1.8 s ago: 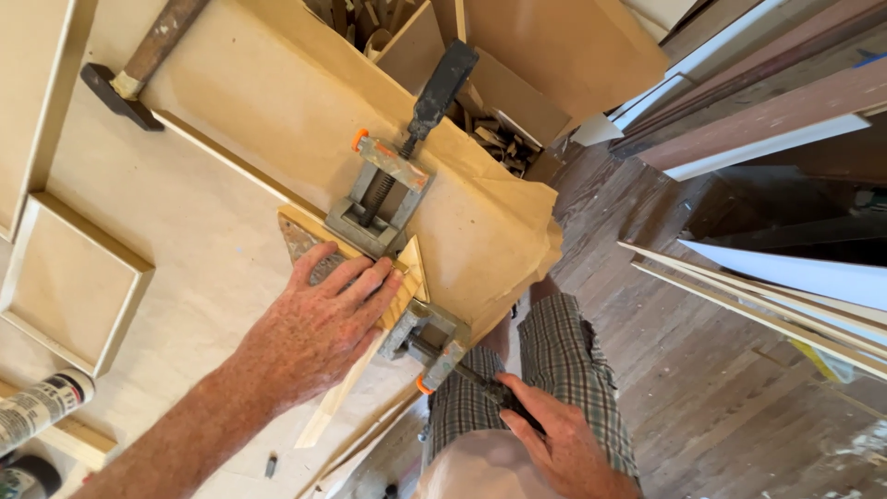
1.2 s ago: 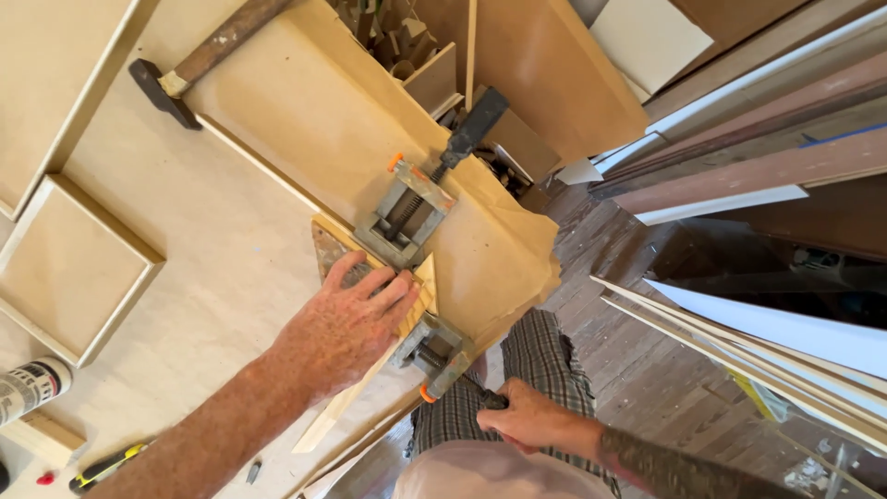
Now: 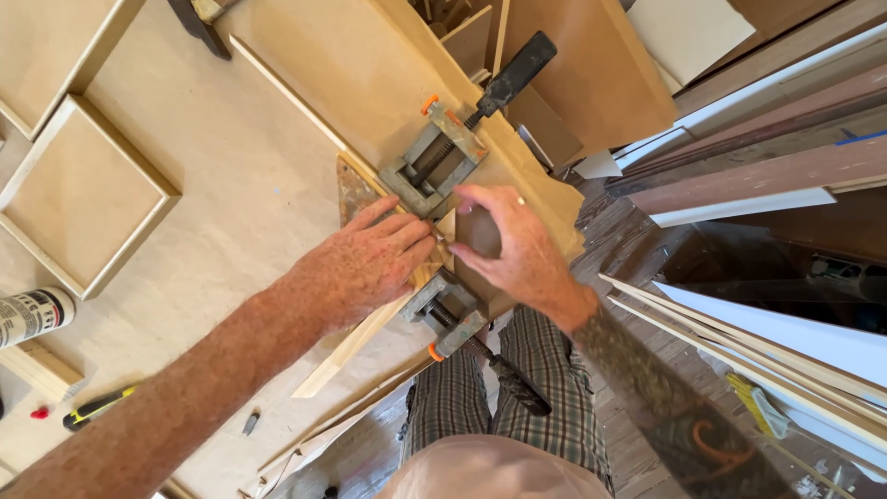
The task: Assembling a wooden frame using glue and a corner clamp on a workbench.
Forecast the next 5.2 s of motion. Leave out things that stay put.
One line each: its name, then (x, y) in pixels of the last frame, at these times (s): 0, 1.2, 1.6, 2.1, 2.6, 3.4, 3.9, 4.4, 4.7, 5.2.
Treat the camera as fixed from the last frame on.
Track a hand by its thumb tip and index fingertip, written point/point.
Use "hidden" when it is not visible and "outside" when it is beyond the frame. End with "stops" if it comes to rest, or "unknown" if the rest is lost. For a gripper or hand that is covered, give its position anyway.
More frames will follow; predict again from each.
left hand: (409, 290)/(424, 252) outside/(430, 335) outside/(538, 393) (427, 300)/(374, 272) (426, 322)/(340, 299) outside outside outside outside outside
right hand: (454, 252)/(458, 191) outside/(545, 405) (570, 360)/(580, 276) (474, 287)/(450, 224) (536, 312)/(495, 277) outside outside outside outside outside

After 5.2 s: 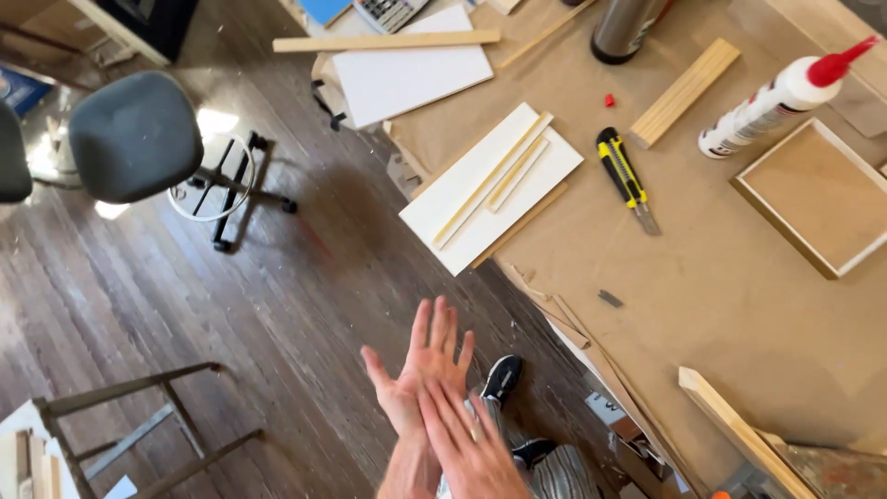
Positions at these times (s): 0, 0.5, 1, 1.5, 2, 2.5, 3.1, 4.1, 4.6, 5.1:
small gray strip of brad nails: (610, 298) (619, 322) (632, 353) (661, 401) (664, 428) (645, 376) (629, 335) (633, 301) stops
left hand: (360, 351)/(416, 299) (605, 310)/(612, 287) (624, 356)/(638, 346) (662, 407)/(666, 404) (666, 437)/(671, 428) (678, 467)/(677, 467) (635, 346)/(633, 342) outside outside (827, 492)/outside
right hand: (406, 476)/(419, 394) (540, 460)/(550, 473) (654, 375)/(662, 346) (683, 411)/(690, 400) (730, 473)/(709, 494) (696, 486)/(694, 454) (752, 484)/(746, 477) outside outside outside

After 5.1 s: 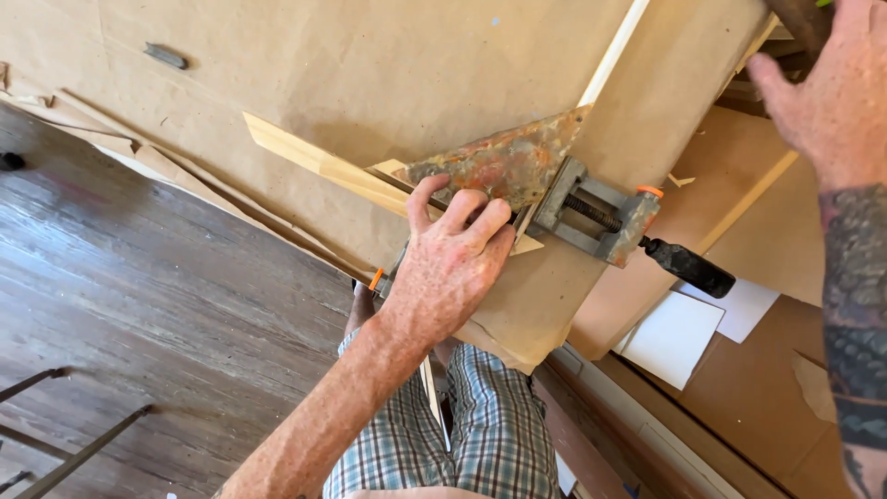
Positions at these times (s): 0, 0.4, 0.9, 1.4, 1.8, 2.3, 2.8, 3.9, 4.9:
wooden-handled hammer: (801, 19) (881, 37) (619, 360) (587, 358) (581, 358) (576, 358) (577, 354) (607, 357) (623, 312)
left hand: (497, 222)/(493, 242) (506, 221)/(499, 236) (515, 223)/(504, 240) (502, 225)/(501, 235) (495, 229)/(501, 234) (503, 227)/(500, 238) (499, 226)/(502, 239) (504, 226)/(500, 240) (506, 266)/(530, 160)
right hand: (762, 51)/outside (861, 84)/outside (621, 457)/(642, 407) (593, 450)/(610, 405) (590, 447)/(603, 400) (587, 447)/(601, 400) (590, 448)/(602, 400) (607, 462)/(621, 415) (607, 485)/(617, 442)

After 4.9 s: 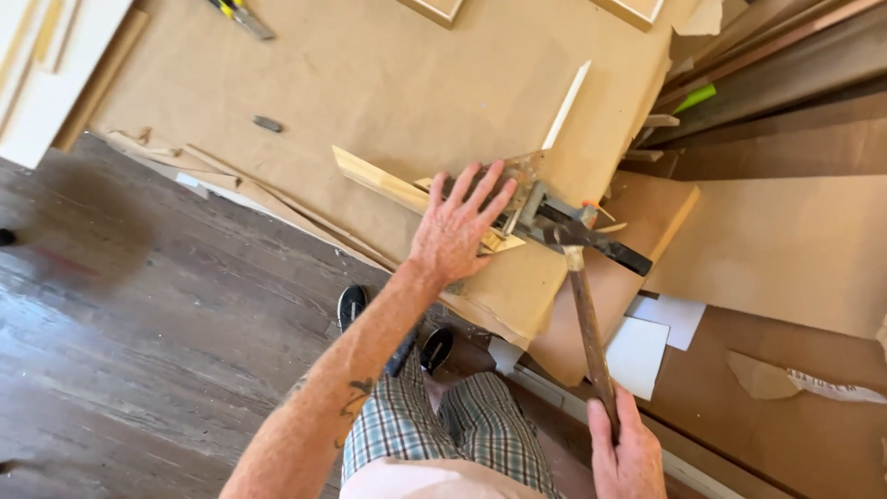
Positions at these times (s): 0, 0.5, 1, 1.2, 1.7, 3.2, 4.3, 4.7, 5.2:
wooden-handled hammer: (589, 326) (573, 317) (559, 310) (575, 315) (569, 307) (632, 76) (632, 89) stops
left hand: (500, 266)/(513, 183) (486, 263)/(509, 180) (486, 262)/(508, 178) (486, 260)/(508, 178) (486, 263)/(508, 180) (497, 286)/(483, 237) (436, 350)/(413, 361) (439, 333)/(414, 342) (433, 345)/(425, 360)
right hand: (594, 407)/(596, 382) (572, 385)/(570, 362) (572, 386)/(572, 362) (571, 381)/(570, 366) (578, 383)/(572, 362) (650, 137)/(664, 107) (600, 257)/(616, 257) (585, 278)/(602, 288) (591, 273)/(604, 274)

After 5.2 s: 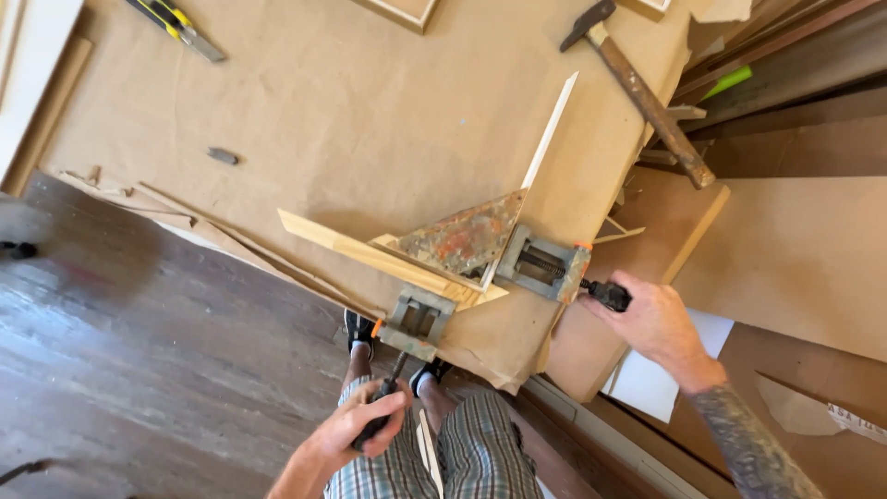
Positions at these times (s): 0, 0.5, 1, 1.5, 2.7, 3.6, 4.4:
paint-stained triangular block: (464, 238) (464, 238) (464, 238) (464, 238) (483, 217) (397, 148) (397, 148)
short thin mitered frame strip: (427, 266) (427, 266) (427, 266) (427, 266) (427, 266) (427, 247) outside
left hand: (408, 388)/(401, 403) (367, 408)/(396, 427) (386, 422)/(361, 410) (385, 419)/(370, 419) (479, 260)/(466, 181) (443, 291)/(465, 251) unknown
right hand: (593, 300)/(609, 299) (634, 303)/(629, 297) (649, 282)/(626, 317) (654, 288)/(627, 319) (677, 329)/(674, 312) (530, 173)/(551, 163) outside

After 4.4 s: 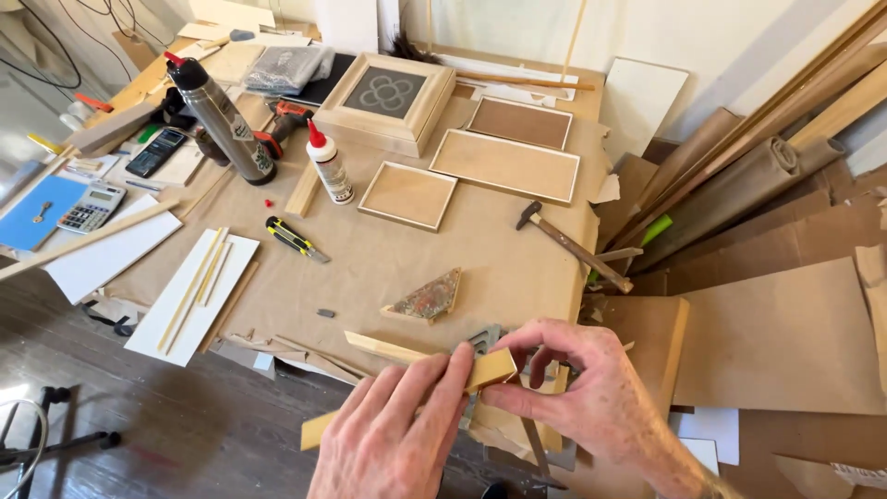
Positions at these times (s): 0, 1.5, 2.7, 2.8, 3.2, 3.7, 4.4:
long thin mitered frame strip: (534, 441) hidden hidden (338, 351) (388, 377) (386, 359) (272, 358)
short thin mitered frame strip: (413, 396) (382, 498) hidden hidden (341, 438) (267, 481) (220, 452)
left hand: (461, 383)/(463, 342) (413, 483)/(433, 443) unknown
right hand: (486, 397)/(490, 354) outside/(532, 462) (526, 379)/(540, 311) (542, 373)/(502, 345) (406, 430)/(394, 422) (336, 344)/(319, 260) (452, 288)/(460, 238)

